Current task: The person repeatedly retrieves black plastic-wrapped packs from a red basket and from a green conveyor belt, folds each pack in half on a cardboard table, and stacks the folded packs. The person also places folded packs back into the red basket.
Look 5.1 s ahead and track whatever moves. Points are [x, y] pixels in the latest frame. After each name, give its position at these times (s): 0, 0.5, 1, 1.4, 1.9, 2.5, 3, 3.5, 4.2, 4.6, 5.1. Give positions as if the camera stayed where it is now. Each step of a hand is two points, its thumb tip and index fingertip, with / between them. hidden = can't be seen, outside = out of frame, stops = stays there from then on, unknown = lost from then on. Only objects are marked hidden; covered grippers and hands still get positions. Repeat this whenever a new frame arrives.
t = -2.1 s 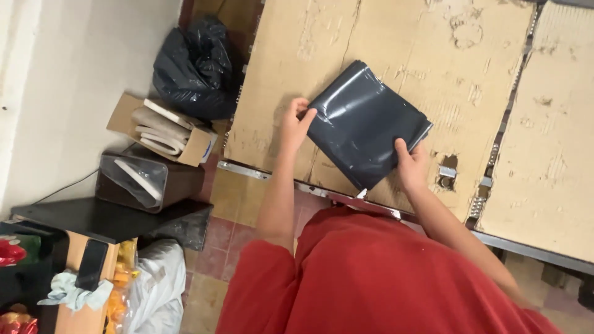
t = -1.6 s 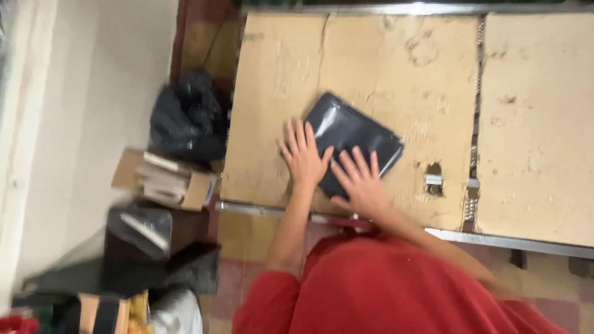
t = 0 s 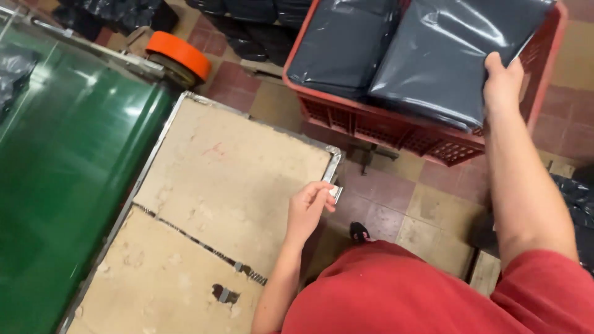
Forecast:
folded black plastic pack: [457, 54] [422, 94] hidden hidden hidden hidden hidden hidden hidden hidden hidden
black plastic bag bundle: hidden hidden hidden hidden hidden hidden outside [27, 281] outside outside outside
black plastic bag bundle: hidden hidden hidden hidden hidden hidden [47, 153] [113, 159] [204, 193] stops
left hand: [325, 190]/[333, 191] [291, 210]/[296, 208] [249, 259]/[257, 256] outside outside [129, 317]/[132, 314] [71, 326]/[88, 309] [69, 332]/[88, 314] outside outside outside
right hand: [491, 57]/[490, 48] [439, 108]/[438, 103] [362, 74]/[359, 78] [209, 257]/[199, 240] [212, 265]/[206, 239] [190, 212]/[192, 211] [154, 178]/[163, 178] [161, 170]/[166, 168] outside [159, 268]/[173, 271] [211, 285]/[211, 282]

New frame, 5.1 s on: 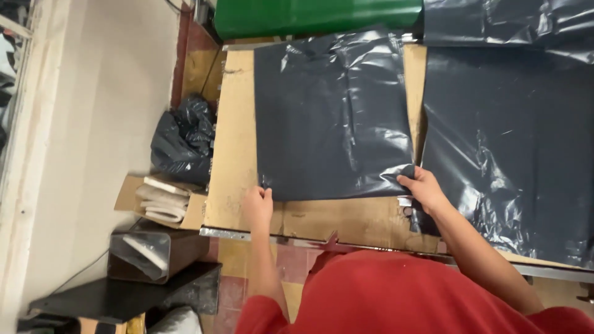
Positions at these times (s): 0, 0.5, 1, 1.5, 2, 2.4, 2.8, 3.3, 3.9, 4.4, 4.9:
black plastic bag bundle: [332, 119] [335, 122] [335, 120] [334, 122] [334, 146] [337, 166] [332, 174] [333, 174] [319, 180] stops
black plastic bag bundle: [512, 121] [512, 121] [512, 121] [512, 121] [512, 121] [512, 121] [512, 121] [512, 121] [512, 121] [500, 147] [506, 145]
left hand: [269, 191]/[265, 197] [338, 204]/[333, 179] [335, 152]/[324, 128] [335, 119]/[327, 111] [273, 94]/[310, 110] [271, 132]/[255, 125] [322, 166]/[311, 139] [276, 244]/[286, 225] [278, 188]/[275, 186] [464, 194]/[461, 161] [448, 203]/[464, 181]
right hand: [398, 180]/[398, 177] [348, 205]/[347, 179] [370, 98]/[380, 75] [383, 66]/[402, 46] [388, 167]/[383, 161] [377, 200]/[387, 195] [328, 170]/[337, 137] [305, 245]/[302, 205] [382, 207]/[373, 205] [576, 215]/outside outside

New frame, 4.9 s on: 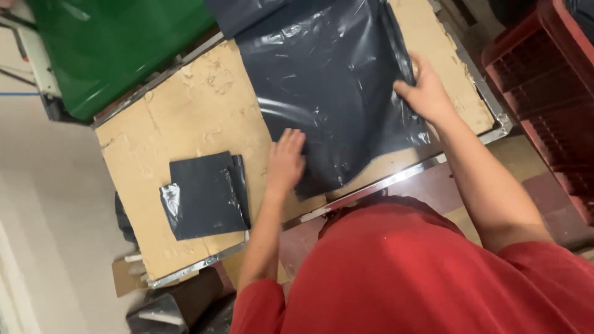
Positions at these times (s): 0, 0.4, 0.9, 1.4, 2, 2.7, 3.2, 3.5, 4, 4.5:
black plastic bag bundle: [327, 83] [306, 43] [362, 160] [319, 82] [317, 82] [315, 84] [324, 92] [327, 91] [334, 93] [336, 118]
left hand: [303, 158]/[303, 133] [292, 130]/[266, 114] [283, 254]/[288, 247] [222, 83]/[224, 87] [291, 70]/[271, 55] [388, 96]/[380, 57] [402, 115]/[402, 81] [404, 117]/[402, 85] [285, 41]/[309, 40] [251, 111]/[245, 108]
right hand: [394, 84]/[407, 57] [379, 24]/[375, 3] [553, 191]/[521, 191] outside [383, 94]/[380, 87] [370, 83]/[363, 66] [319, 1]/outside outside [323, 11]/[322, 1] [393, 83]/[384, 90]

